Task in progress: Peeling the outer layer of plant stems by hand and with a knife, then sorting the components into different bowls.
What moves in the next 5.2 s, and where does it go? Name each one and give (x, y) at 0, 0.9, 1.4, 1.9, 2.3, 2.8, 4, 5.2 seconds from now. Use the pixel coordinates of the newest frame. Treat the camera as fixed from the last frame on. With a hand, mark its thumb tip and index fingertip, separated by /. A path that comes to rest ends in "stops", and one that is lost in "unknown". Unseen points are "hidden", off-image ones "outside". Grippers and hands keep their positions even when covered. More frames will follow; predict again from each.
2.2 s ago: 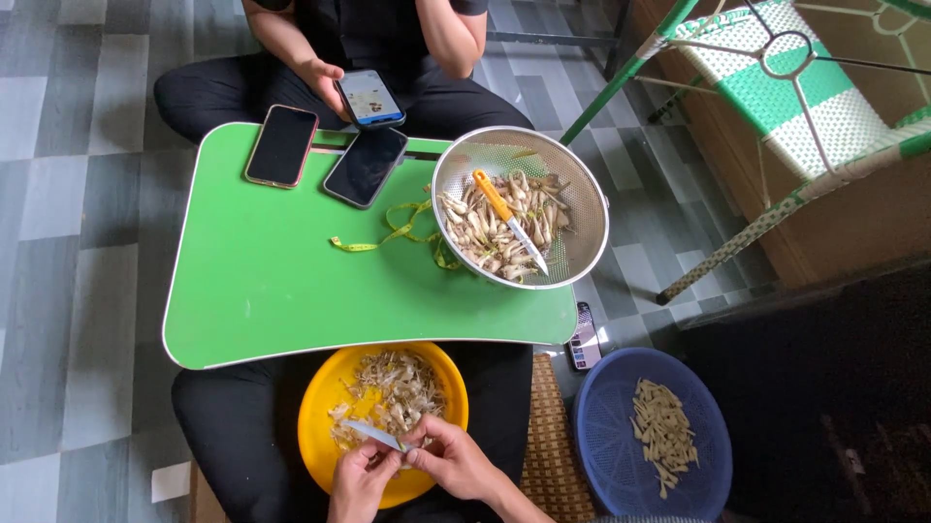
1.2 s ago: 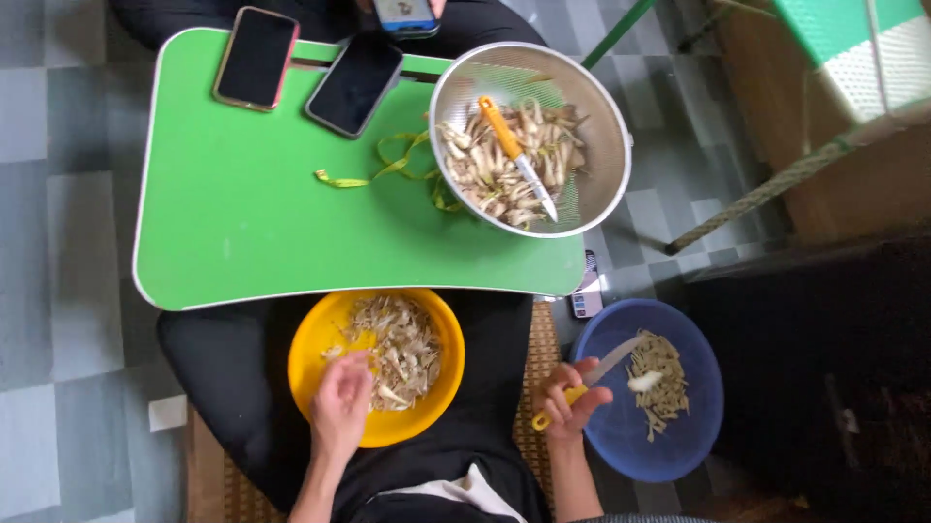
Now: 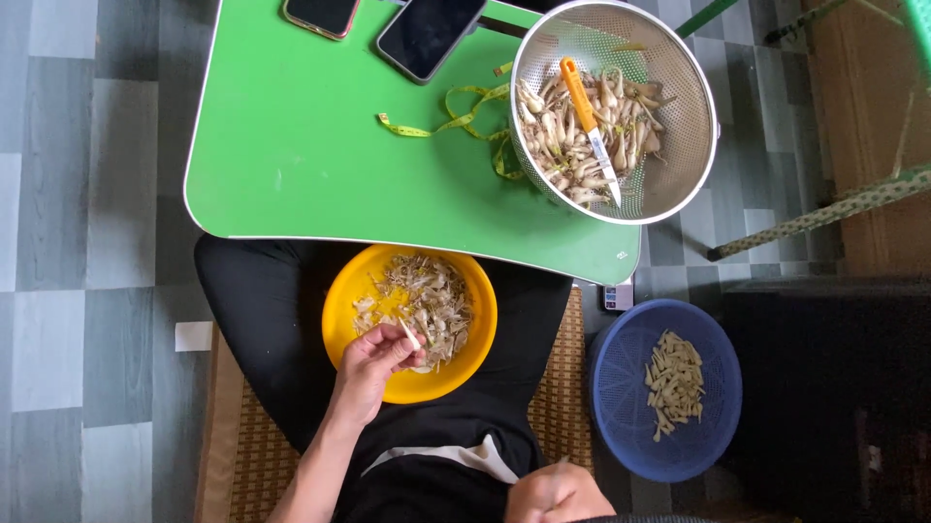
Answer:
yellow-handled paring knife: hidden (480, 340) (484, 337) (495, 331) (495, 332) (486, 333) (458, 349) (437, 364)
small white plant bulb: (410, 337) (429, 347) (435, 347) (438, 347) (441, 347) (438, 346) (417, 338) (414, 350)
left hand: (413, 343)/(413, 338) (433, 351)/(428, 351) (432, 353)/(426, 351) (425, 350)/(429, 341) (437, 353)/(432, 343) (438, 355)/(434, 356) (415, 344)/(424, 333) (418, 356)/(418, 340)

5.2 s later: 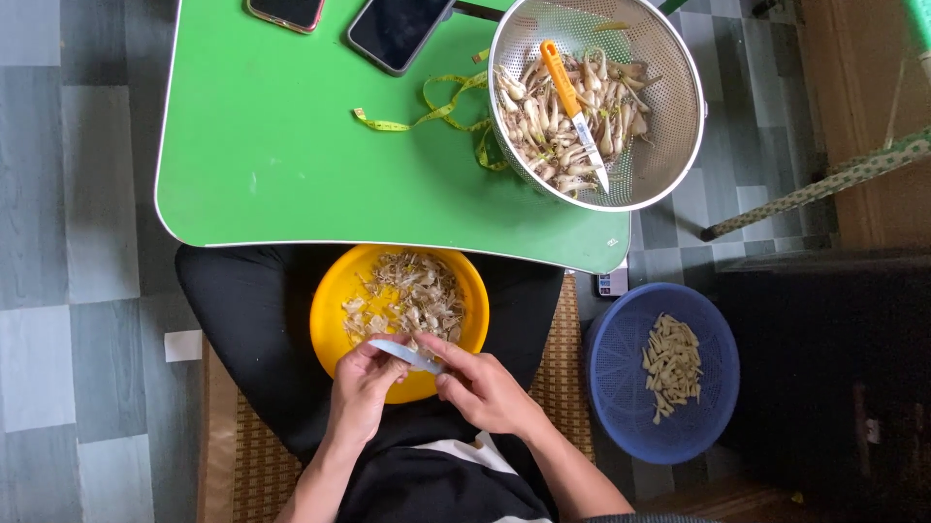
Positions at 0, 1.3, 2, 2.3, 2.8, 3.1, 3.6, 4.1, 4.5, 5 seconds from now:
yellow-handled paring knife: (428, 365) (423, 324) (416, 363) (421, 353) (413, 370) (422, 358) (429, 339) (426, 356) (426, 356) hidden
small white plant bulb: (406, 350) (403, 350) (399, 346) (404, 347) (405, 350) (415, 340) (413, 343) (411, 341) (405, 351) (675, 382)
left hand: (410, 356)/(409, 339) (405, 359)/(404, 353) (391, 353)/(403, 352) (395, 351)/(404, 352) (395, 348)/(395, 350) (406, 355)/(406, 352) (408, 358)/(406, 351) (402, 354)/(408, 339) (398, 355)/(402, 352) (670, 398)/(678, 371)
right hand: (441, 379)/(418, 334) (438, 345)/(430, 337) (429, 374)/(409, 339) (433, 357)/(416, 331) (422, 379)/(408, 332) (430, 367)/(422, 322) (444, 352)/(424, 326) (440, 367)/(421, 329) (438, 364)/(417, 338) (460, 338)/(452, 313)

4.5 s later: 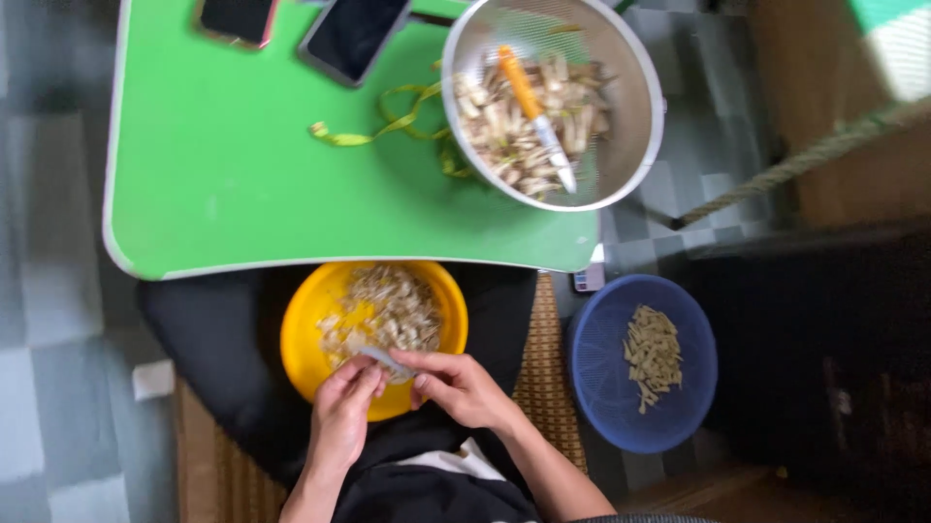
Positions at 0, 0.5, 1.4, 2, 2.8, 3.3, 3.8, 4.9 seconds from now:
yellow-handled paring knife: (403, 369) hidden hidden hidden hidden hidden (538, 334) hidden
small white plant bulb: (384, 365) (651, 374) hidden hidden hidden hidden hidden hidden
left hand: (377, 370)/(381, 367) (647, 390)/(653, 363) (517, 344)/(523, 347) (416, 366)/(424, 367) (458, 369)/(463, 369) (554, 314)/(560, 315) (563, 135)/(602, 136) (351, 322)/(348, 301)
right hand: (415, 377)/(393, 352) (439, 347)/(429, 322) (674, 348)/(672, 343) (674, 391)/(668, 398) (656, 358)/(662, 350) (639, 328)/(635, 315) (518, 340)/(503, 324) (414, 337)/(406, 321)

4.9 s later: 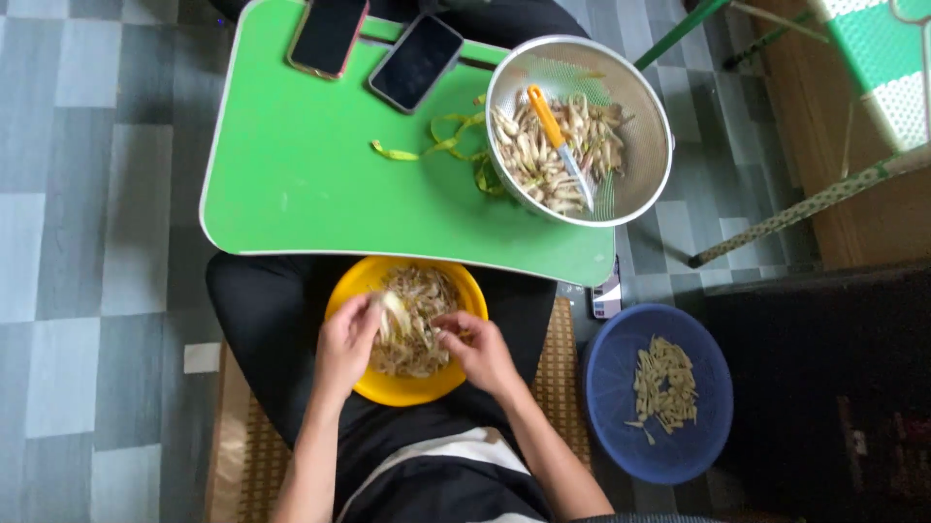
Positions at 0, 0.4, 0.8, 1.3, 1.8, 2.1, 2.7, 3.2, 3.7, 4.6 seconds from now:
yellow-handled paring knife: hidden hidden (439, 321) hidden hidden hidden hidden (434, 345) (439, 356) (458, 343)
small white plant bulb: (397, 311) (415, 345) (423, 336) (386, 334) (401, 342) (416, 355) (404, 356) (408, 356) (411, 351) (423, 350)
plant bulb with papery skin: (387, 315) (403, 348) (404, 344) (381, 312) stops
left hand: (387, 310)/(385, 294) (406, 344)/(402, 318) (408, 352)/(409, 335) (387, 339)/(389, 328) (402, 351)/(401, 344) (394, 364)/(402, 350) (398, 364)/(402, 349) (399, 356)/(394, 360) (399, 340)/(396, 342) (416, 359)/(412, 332)
right hand: (439, 332)/(433, 318) (410, 339)/(405, 321) (413, 346)/(415, 337) (418, 338)/(421, 318) (404, 356)/(408, 354) (428, 360)/(430, 362) (399, 359)/(406, 363) (409, 354)/(406, 355) (419, 342)/(414, 345) (430, 342)/(434, 343)

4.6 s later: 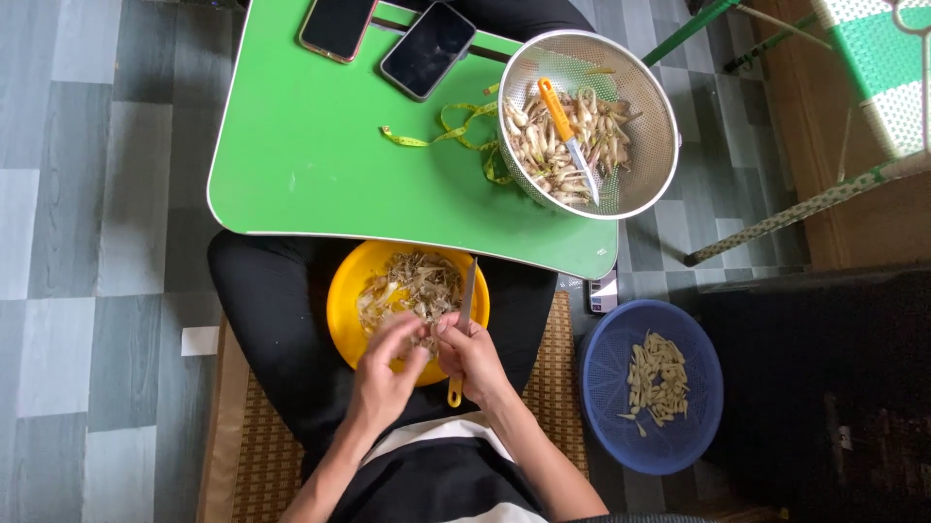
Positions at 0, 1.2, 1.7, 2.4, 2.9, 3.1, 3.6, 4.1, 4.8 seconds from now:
yellow-handled paring knife: (464, 328) hidden (417, 352) (416, 347) (415, 344) (416, 347) (418, 356) (421, 353) (558, 360)
small white plant bulb: (429, 334) (413, 351) (408, 343) (400, 350) (403, 339) (404, 340) (400, 345) (418, 358) (426, 345)
left hand: (422, 343)/(418, 316) (412, 355)/(410, 350) (402, 353)/(402, 344) (399, 349)/(403, 328) (396, 345)/(392, 336) (408, 346)/(402, 341) (408, 349)/(402, 354) (415, 363)/(413, 367) (426, 346)/(424, 343)
right hand: (436, 327)/(439, 327) (431, 345)/(409, 314) (431, 364)/(410, 330) (437, 323)/(428, 303) (428, 361)/(416, 328) (427, 361)/(413, 332) (427, 364)/(411, 341) (428, 353)/(427, 350) (422, 357)/(429, 341)

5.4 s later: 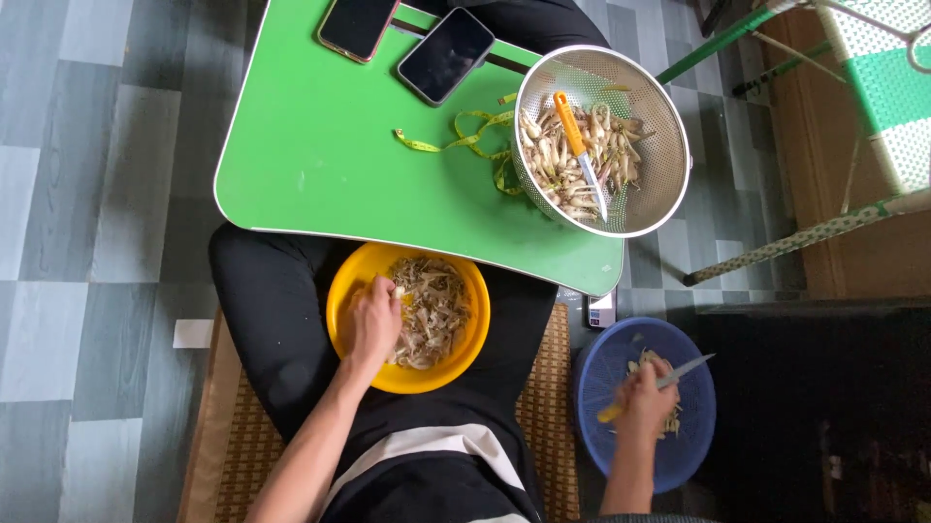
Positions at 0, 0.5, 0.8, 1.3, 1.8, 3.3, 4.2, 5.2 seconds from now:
yellow-handled paring knife: (658, 385) hidden hidden hidden (436, 328) hidden (428, 359) (427, 355)
plant bulb with papery skin: (396, 292) (420, 337) (420, 347) (431, 326) (436, 332) (415, 344) stops
unpeeled plant stem piece: hidden hidden hidden (405, 347) (381, 284) stops
left hand: (398, 301)/(393, 291) (419, 345)/(412, 325) (416, 344)/(417, 330) (411, 330)/(411, 328) (425, 340)/(433, 332) (410, 355)/(411, 368) (395, 344)/(399, 363) (397, 339)/(395, 364)
right hand: (641, 357)/(643, 358) (432, 371)/(433, 354) (433, 339)/(429, 334) (422, 332)/(421, 324) (425, 332)/(431, 386) (428, 347)/(420, 332) (444, 368)/(451, 365) (443, 365)/(448, 367)

